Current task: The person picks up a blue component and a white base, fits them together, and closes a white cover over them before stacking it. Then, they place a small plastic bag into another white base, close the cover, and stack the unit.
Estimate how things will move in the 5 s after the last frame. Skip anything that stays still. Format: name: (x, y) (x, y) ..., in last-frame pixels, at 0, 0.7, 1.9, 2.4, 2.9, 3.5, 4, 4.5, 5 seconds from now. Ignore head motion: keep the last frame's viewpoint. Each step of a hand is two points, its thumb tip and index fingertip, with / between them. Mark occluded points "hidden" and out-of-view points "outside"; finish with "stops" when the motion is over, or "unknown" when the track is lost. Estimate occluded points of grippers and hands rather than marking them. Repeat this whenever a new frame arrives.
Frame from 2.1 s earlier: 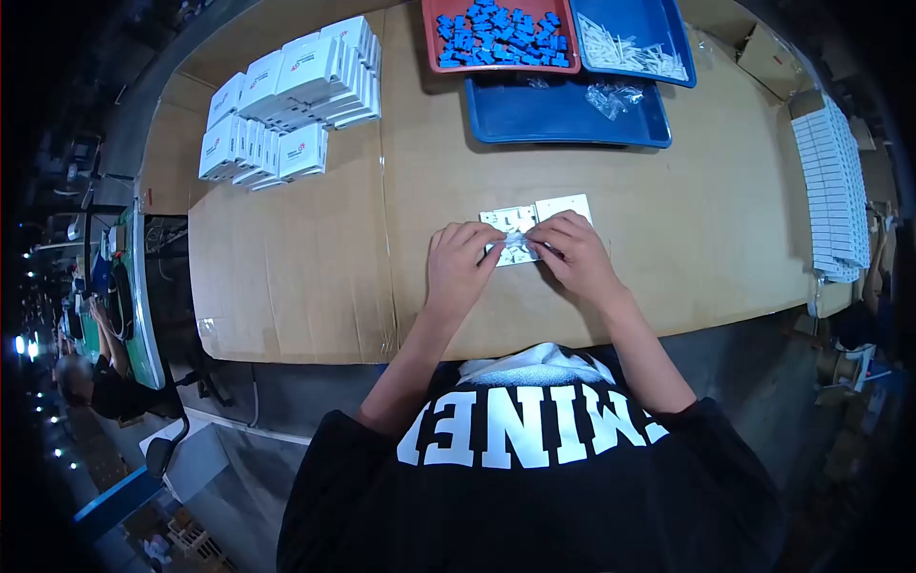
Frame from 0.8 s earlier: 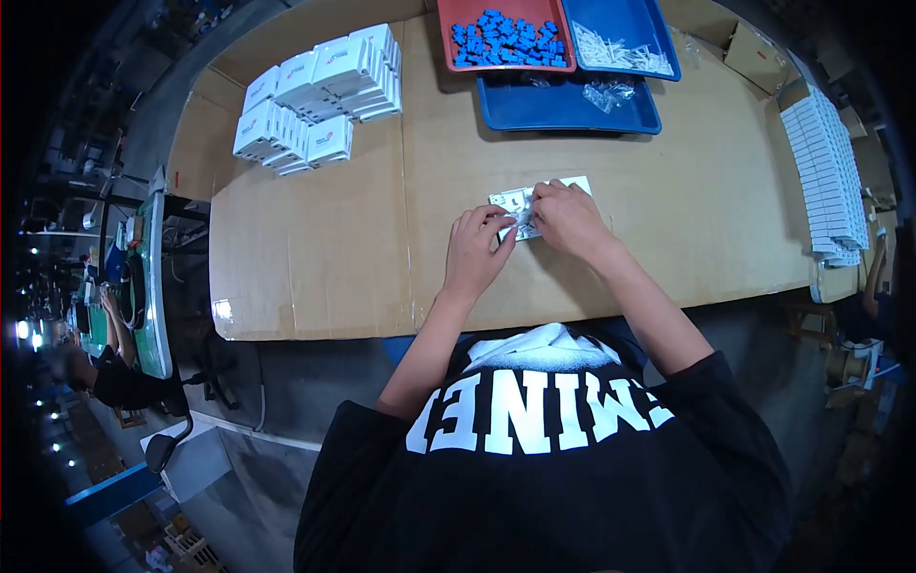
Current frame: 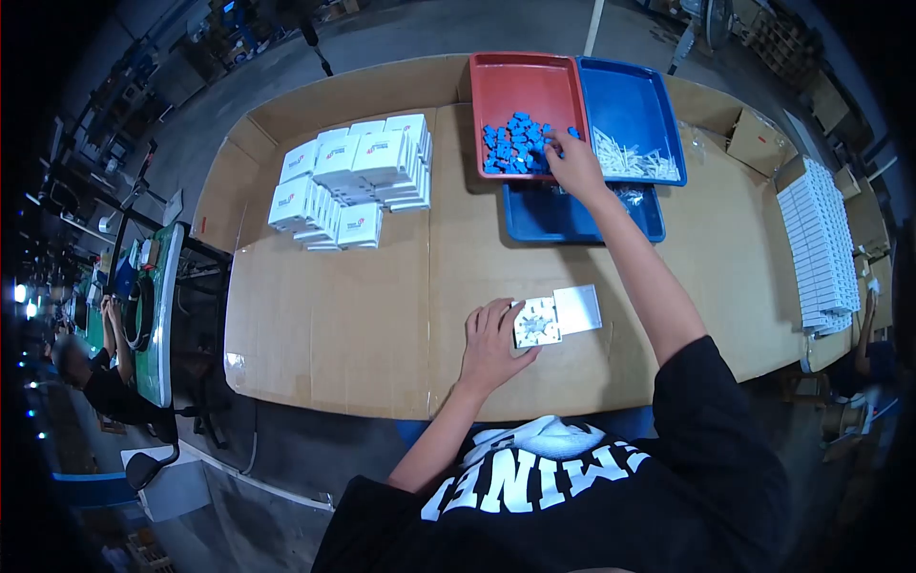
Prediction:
white square plastic base: (535, 322) (535, 316) (531, 323) (521, 325) (529, 307) (491, 326) (512, 334) (510, 335) (539, 339)
small blue connector: hidden (561, 133) (529, 308) (522, 307) (526, 285) (515, 330) (535, 347) (534, 343) (564, 347)
small clear plastic bag of parts: (535, 325) (535, 321) (531, 328) (531, 319) (531, 309) (489, 325) (513, 333) (507, 334) (538, 336)
left hand: (536, 350)/(520, 307) (538, 341)/(519, 302) (534, 349)/(515, 298) (529, 349)/(511, 296) (527, 341)/(505, 290) (459, 311)/(484, 290) (510, 332)/(520, 302) (477, 313)/(518, 300) (504, 311)/(556, 314)
right hand: (547, 152)/(546, 143) (543, 126)/(547, 117) (533, 316)/(534, 297) (526, 320)/(523, 307) (577, 323)/(579, 291) (578, 346)/(575, 323) (599, 299)/(594, 297) (572, 338)/(582, 306) (592, 276)/(558, 266)

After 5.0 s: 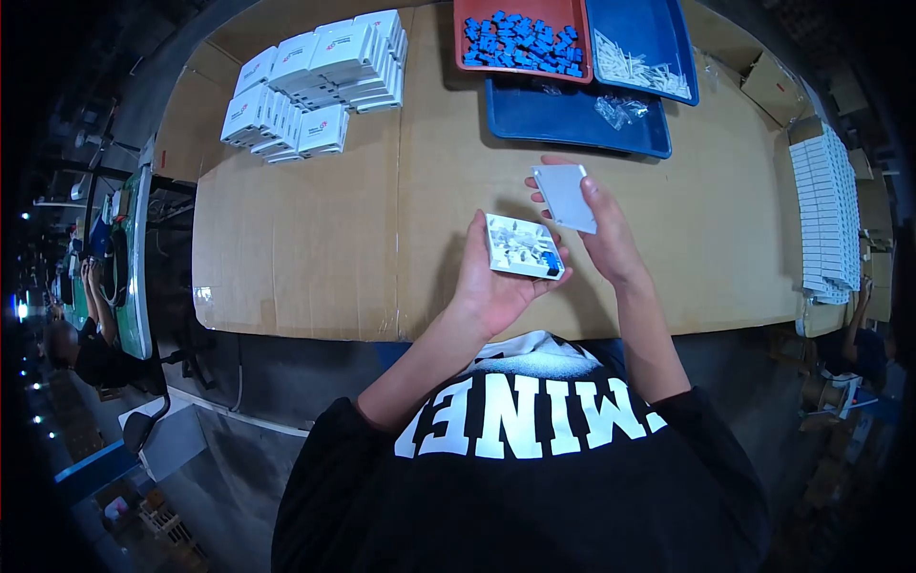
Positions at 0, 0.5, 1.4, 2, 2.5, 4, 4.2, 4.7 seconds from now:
white square plastic base: (522, 249) (529, 256) (528, 268) (517, 268) (514, 262) (529, 267) (529, 272) (505, 272)
white square cover with logo: (567, 198) (527, 217) (530, 244) (523, 251) (538, 261) (534, 243) (532, 247) (525, 264)
small blue connector: (551, 261) (557, 268) (551, 282) hidden hidden (557, 284) (556, 287) hidden
small clear plastic bag of parts: (521, 246) (528, 253) (526, 263) hidden hidden (527, 259) (528, 264) hidden
left hand: (480, 215)/(544, 221) (490, 221)/(542, 222) (495, 234)/(540, 235) (492, 225)/(533, 226) (496, 212)/(545, 220) (496, 219)/(546, 225) (497, 220)/(546, 227) (484, 221)/(531, 225)
right hand: (589, 177)/(547, 164) (538, 225)/(513, 207) (521, 236)/(509, 236) (515, 249)/(504, 230) (521, 313)/(525, 234) (537, 254)/(519, 223) (534, 257)/(518, 226) (513, 303)/(506, 234)

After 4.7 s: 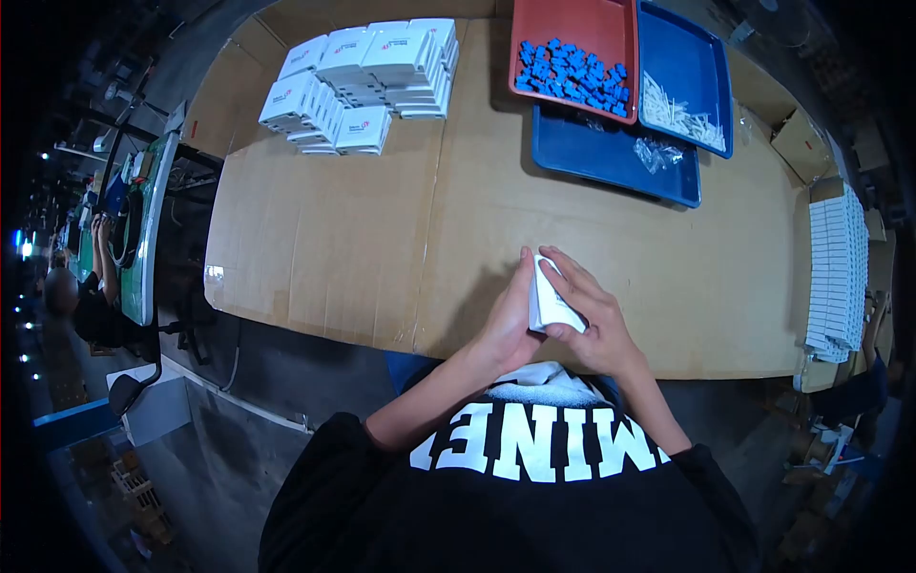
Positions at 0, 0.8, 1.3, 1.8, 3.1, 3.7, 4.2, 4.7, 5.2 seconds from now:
white square plastic base: (535, 304) (584, 285) (570, 267) (559, 267) (578, 285) (563, 287) (565, 265) (565, 262) (575, 283)
white square cover with logo: (555, 298) (585, 306) (572, 293) (569, 288) (576, 300) (569, 301) (569, 290) (567, 289) (632, 312)
left hand: (521, 250)/(564, 260) (585, 311)/(600, 260) (580, 294)/(589, 268) (554, 273)/(540, 221) (571, 308)/(576, 269) (565, 313)/(565, 285) (558, 294)/(551, 258) (553, 291)/(553, 267) (566, 278)/(568, 266)
right hand: (541, 336)/(543, 267) (612, 305)/(607, 252) (595, 286)/(594, 252) (572, 292)/(588, 241) (582, 309)/(585, 277) (576, 310)/(579, 277) (584, 287)/(587, 255) (587, 288)/(588, 259) (627, 285)/(632, 253)

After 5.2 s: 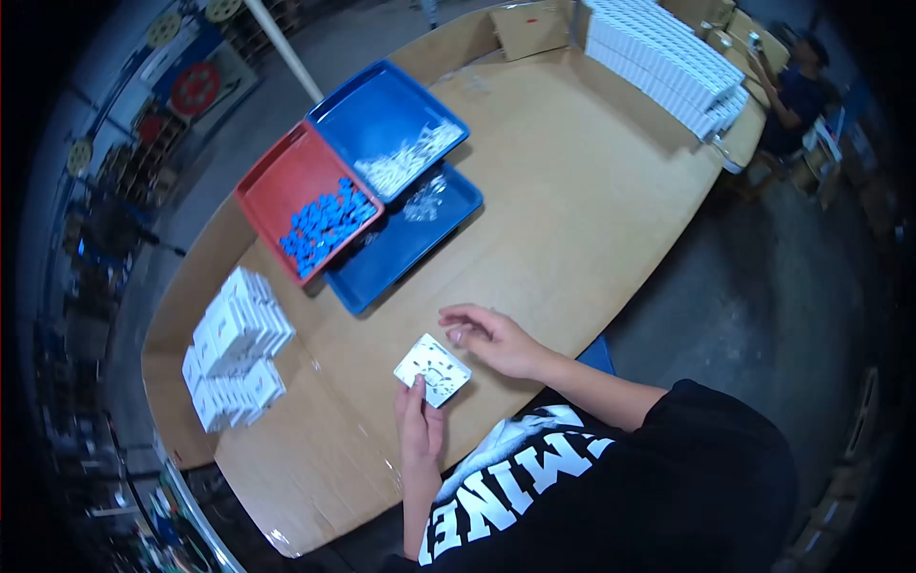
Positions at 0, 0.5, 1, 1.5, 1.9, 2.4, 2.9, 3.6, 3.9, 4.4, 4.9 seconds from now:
white square plastic base: (432, 371) (526, 309) (665, 199) (723, 140) (737, 110) (732, 104) hidden hidden hidden hidden hidden
white square cover with logo: (478, 353) (538, 314) (669, 195) (724, 136) (737, 109) (732, 104) hidden hidden hidden hidden hidden
left hand: (417, 378)/(420, 364) (543, 360)/(511, 319) (589, 334)/(574, 296) (566, 313)/(557, 293) (575, 314)/(567, 292) (574, 313)/(566, 293) (571, 311)/(560, 291) (391, 427)/(382, 421) (346, 463)/(326, 461) stops
right hand: (452, 343)/(441, 314) (534, 341)/(523, 280) (693, 193)/(673, 185) (733, 138)/(726, 137) (735, 106)/(736, 112) (728, 100)/(723, 106) (661, 163)/(661, 155) (431, 341)/(420, 331) (233, 310)/(231, 302) (202, 328)/(203, 310) (204, 335)/(210, 312)

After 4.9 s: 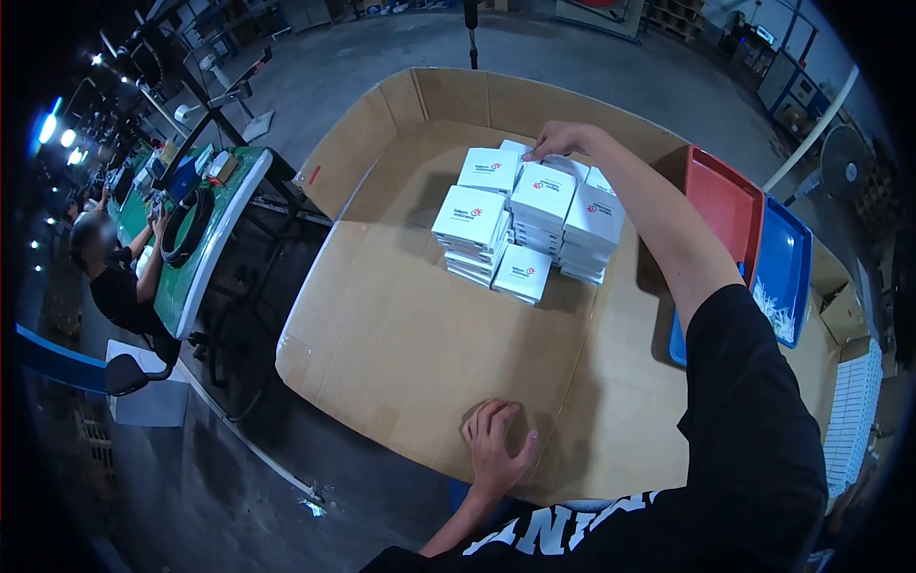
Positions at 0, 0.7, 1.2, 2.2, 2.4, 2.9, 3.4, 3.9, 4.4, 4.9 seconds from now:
white plastic box with logo cover: (561, 165) (640, 200) (680, 475) (682, 480) (687, 479) (693, 458) (685, 439) (690, 443) (683, 441) (685, 449)
left hand: (532, 433)/(515, 409) (520, 431)/(509, 416) (671, 456)/(681, 443) (676, 463)/(685, 445) (681, 459)/(688, 443) (695, 445)/(693, 432) (690, 438)/(677, 399) (697, 458)/(686, 406) (689, 452)/(677, 395) (695, 494)/(676, 407)
right hand: (525, 162)/(542, 154) (658, 188)/(664, 145) (692, 474)/(701, 446) (681, 517)/(695, 458) (685, 516)/(705, 456) (702, 492)/(706, 437) (689, 468)/(694, 425) (681, 472)/(698, 437) (694, 464)/(698, 425) (679, 461)/(681, 418)

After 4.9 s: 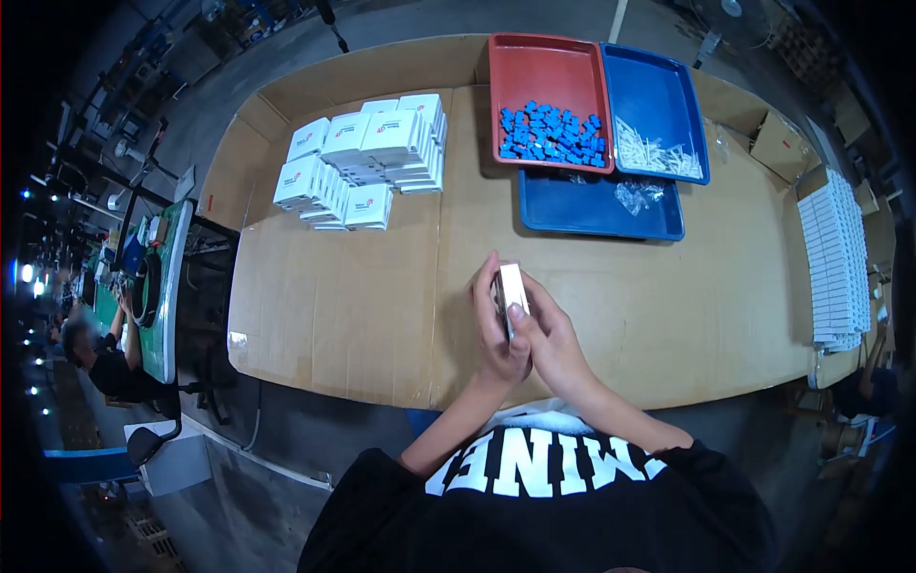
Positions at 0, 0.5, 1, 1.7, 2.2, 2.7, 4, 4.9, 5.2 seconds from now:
white plastic box with logo cover: (511, 299) (506, 332) (526, 300) (542, 334) (533, 311) (509, 305) (503, 305) (513, 311) (512, 327)
left hand: (518, 343)/(488, 260) (499, 369)/(496, 283) (537, 346)/(497, 258) (513, 301)/(556, 295) (546, 326)/(531, 287) (499, 298)/(514, 290) (503, 299)/(495, 273) (492, 324)/(499, 268) (487, 344)/(502, 280)
right hand: (503, 312)/(511, 272) (509, 348)/(513, 285) (548, 316)/(533, 280) (528, 369)/(535, 301) (568, 312)/(536, 277) (526, 338)/(523, 297) (530, 321)/(521, 293) (519, 355)/(524, 303) (523, 364)/(529, 317)

